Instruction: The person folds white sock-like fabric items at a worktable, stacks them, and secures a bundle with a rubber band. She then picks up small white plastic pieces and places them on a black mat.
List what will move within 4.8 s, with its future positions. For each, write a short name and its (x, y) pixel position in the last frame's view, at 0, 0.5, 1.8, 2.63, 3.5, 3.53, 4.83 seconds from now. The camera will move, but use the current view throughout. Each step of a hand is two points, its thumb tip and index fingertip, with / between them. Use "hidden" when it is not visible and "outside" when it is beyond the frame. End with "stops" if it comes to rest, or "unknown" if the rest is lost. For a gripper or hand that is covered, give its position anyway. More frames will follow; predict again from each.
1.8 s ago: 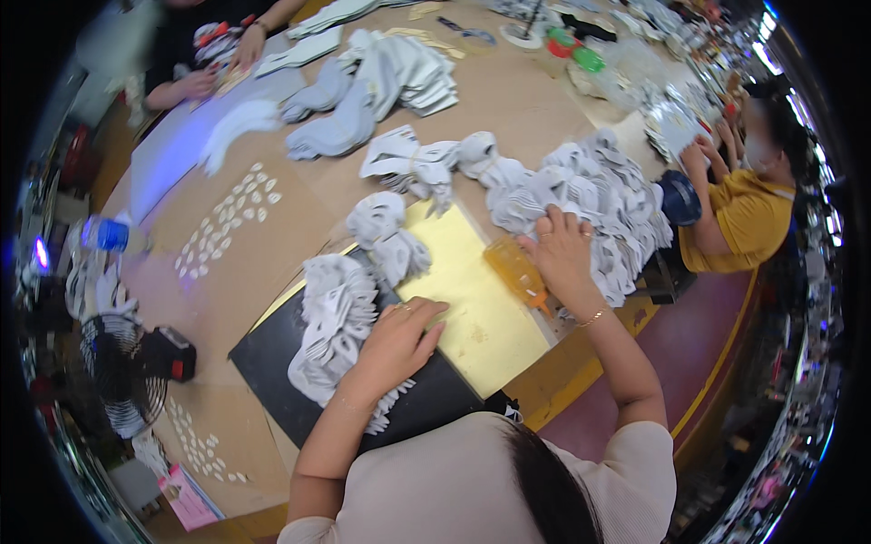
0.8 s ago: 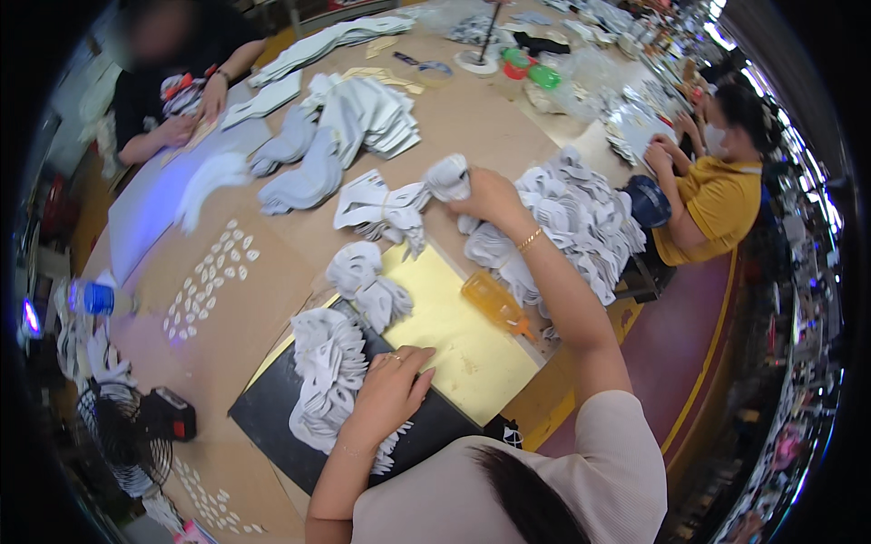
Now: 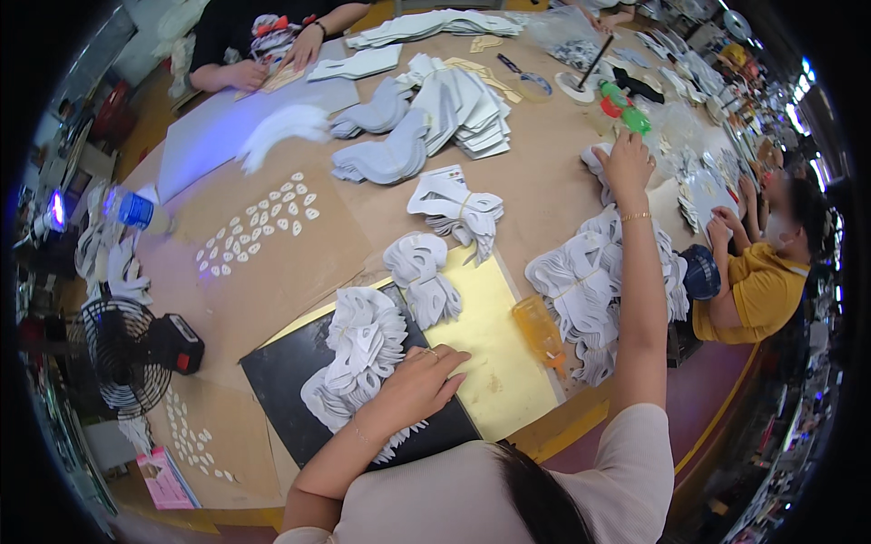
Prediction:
banded bundle of white fabric pieces: (459, 208) (481, 194) (508, 284) (589, 178) (591, 190) stops
banded bundle of white fabric pieces: (423, 277) (423, 277) (423, 277) (423, 277) (423, 277) (423, 277) (614, 125)
left hand: (462, 378)/(467, 358) (466, 378)/(472, 358) (445, 355)/(450, 352) (448, 356)/(452, 353) (450, 362)/(453, 357) (450, 363)/(454, 357) (456, 368)/(459, 357)
right hand: (589, 154)/(613, 134) (500, 207)/(486, 173) (531, 287)/(525, 235) (579, 201)/(587, 174) (588, 177)/(603, 157) (588, 179)/(601, 159) (612, 142)/(630, 121)

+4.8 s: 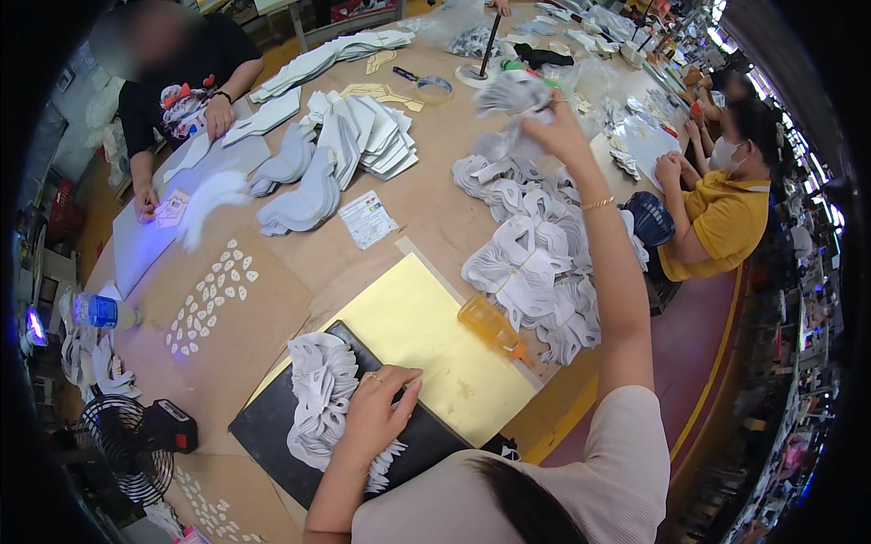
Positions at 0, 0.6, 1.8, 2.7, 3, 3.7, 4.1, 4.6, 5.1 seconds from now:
banded bundle of white fabric pieces: (514, 103) (533, 142) (521, 139) (541, 148) stops
thick banded bundle of white fabric pieces: (323, 364) (323, 364) (323, 364) (323, 364) (323, 364) (311, 368) (377, 393) (379, 387) (365, 383)
left hand: (417, 387)/(417, 375) (417, 385)/(417, 372) (422, 387)/(419, 373) (426, 389)/(424, 374) (421, 387)/(420, 373) (248, 443)/(253, 433) (308, 426)/(289, 393) (322, 437)/(307, 390) (322, 413)/(304, 376)
right hand: (518, 121)/(533, 93) (489, 189)/(503, 159) (516, 156)/(527, 138) (525, 138)/(536, 117) (466, 151)/(484, 149) (358, 384)/(309, 395) (396, 426)/(412, 384) (420, 355)/(381, 350) (404, 368)/(357, 383)

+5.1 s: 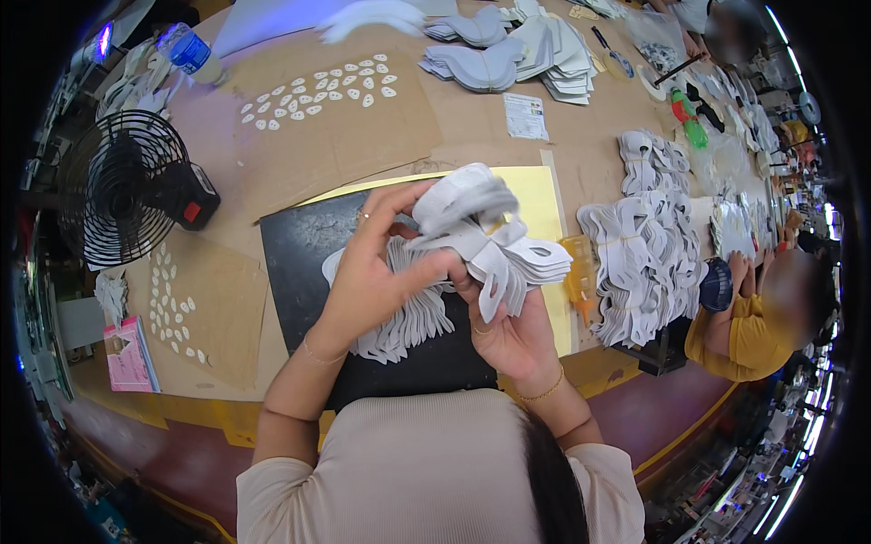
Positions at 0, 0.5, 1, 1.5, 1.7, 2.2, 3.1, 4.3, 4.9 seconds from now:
thick banded bundle of white fabric pieces: (483, 238) (460, 245) (383, 209) (349, 227) (382, 224) (384, 230) (385, 239) (295, 256) (310, 258)
banded bundle of white fabric pieces: (421, 307) (421, 307) (421, 307) (421, 307) (421, 307) (421, 307) hidden (468, 262) (473, 263)
yellow rubber band: (413, 289) (413, 289) hidden hidden hidden hidden hidden (471, 262) (475, 264)
left hand: (440, 237)/(433, 193) (423, 202)/(412, 172) (357, 243)/(392, 220) (315, 180)/(351, 159) (346, 167)/(402, 170) (371, 189)/(423, 193) (325, 204)/(382, 183) (254, 233)/(297, 205) (268, 235)/(309, 209)
right hand: (513, 250)/(465, 237) (502, 255)/(455, 252) (462, 220)/(483, 175) (481, 237)/(481, 216) (475, 236)/(473, 225) (449, 268)/(462, 237) (460, 261)/(451, 215) (500, 264)/(490, 220) (495, 270)/(502, 215)

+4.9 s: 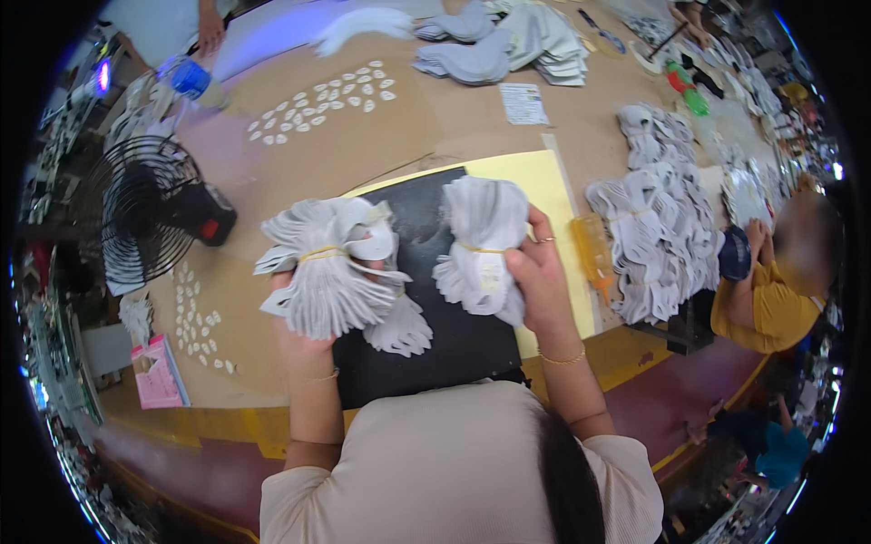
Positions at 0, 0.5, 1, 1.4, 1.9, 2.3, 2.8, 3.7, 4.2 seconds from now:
thick banded bundle of white fabric pieces: (327, 261) (254, 273) (273, 281) (296, 287) (333, 280) (352, 282) (388, 287) (375, 289) (375, 289)
banded bundle of white fabric pieces: (483, 249) (556, 155) stops
banded bundle of white fabric pieces: (399, 324) (399, 324) (356, 304) (360, 307) (386, 303) (417, 287) (429, 282) (410, 293) (414, 290)
yellow rubber band: (485, 249) (526, 196) (558, 156) stops
left hand: (284, 242)/(320, 214) (215, 269)/(243, 230) (239, 276)/(265, 243) (256, 284)/(281, 256) (298, 266)/(326, 249) (314, 263)/(344, 244) (371, 271)/(389, 258) (166, 303)/(158, 310) (159, 301)/(142, 311)
right hand: (504, 252)/(507, 200) (567, 161)/(569, 132) (384, 298)/(407, 228) (388, 295)/(401, 238) (403, 295)/(422, 232) (452, 271)/(458, 230) (441, 267)/(447, 240) (449, 285)/(454, 238) (449, 289)/(457, 241)

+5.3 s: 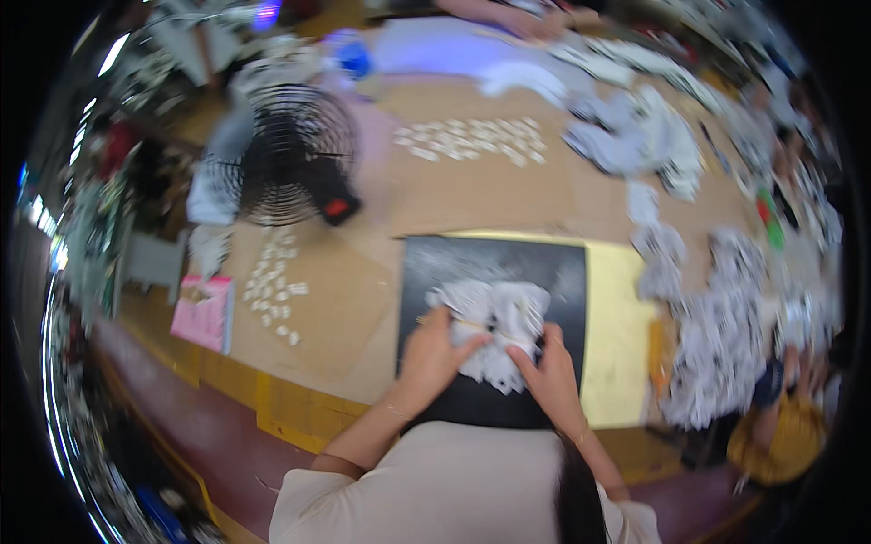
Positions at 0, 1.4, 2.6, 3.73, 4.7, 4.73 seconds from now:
thick banded bundle of white fabric pieces: (465, 318) (506, 321) (721, 270) hidden hidden hidden
banded bundle of white fabric pieces: (660, 261) (660, 261) (668, 264) (498, 307) (501, 362) (498, 366)
banded bundle of white fabric pieces: (516, 332) (559, 321) (752, 252) hidden hidden hidden
yellow rubber band: (659, 261) (659, 261) hidden hidden (497, 355) (497, 357)
left hand: (487, 338)/(453, 315) (496, 325)/(496, 305) (667, 264)/(653, 224) (511, 293)/(484, 253) (493, 333)/(470, 295) (493, 333)/(470, 296)
right hand: (510, 350)/(531, 332) (555, 336)/(568, 308) (746, 288)/(756, 258) (681, 245)/(692, 206) (515, 378)/(518, 370) (517, 373)/(520, 367)

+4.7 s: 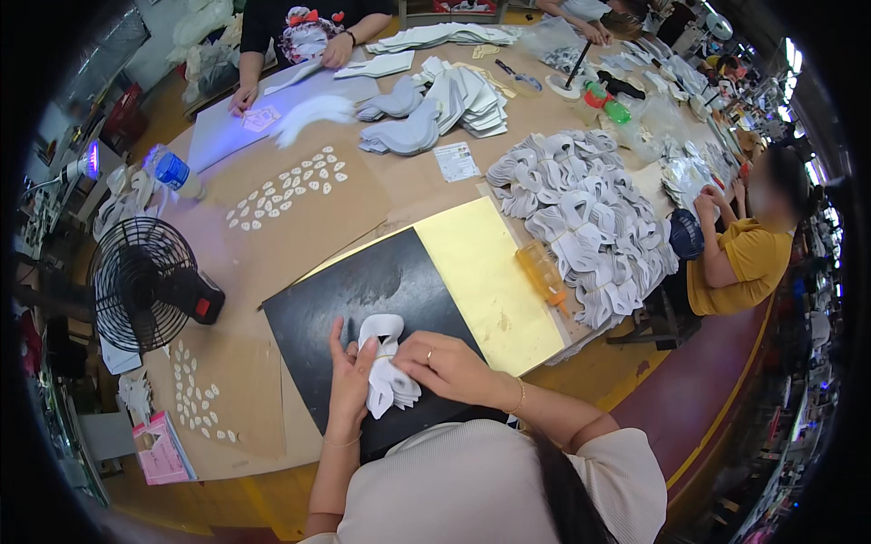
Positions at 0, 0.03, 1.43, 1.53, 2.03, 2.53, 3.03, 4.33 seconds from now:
banded bundle of white fabric pieces: (385, 362) (384, 366) (365, 378) (382, 365) (332, 391) (396, 416) (376, 384) (390, 335)
yellow rubber band: (386, 358) (387, 360) hidden hidden (400, 321) hidden hidden hidden
left hand: (371, 341)/(341, 319) (371, 341)/(342, 320) (355, 385)/(340, 356) (366, 389)/(349, 361) (302, 391)/(343, 356) (418, 427)/(417, 379) (400, 383)/(386, 349) (339, 331)/(374, 307)
right hand: (401, 369)/(401, 361) (401, 363)/(402, 357) (378, 393)/(389, 387) (381, 408)/(390, 405) (444, 270)/(448, 286) (420, 219)/(419, 233) (448, 302)/(420, 261) (386, 328)/(391, 306)

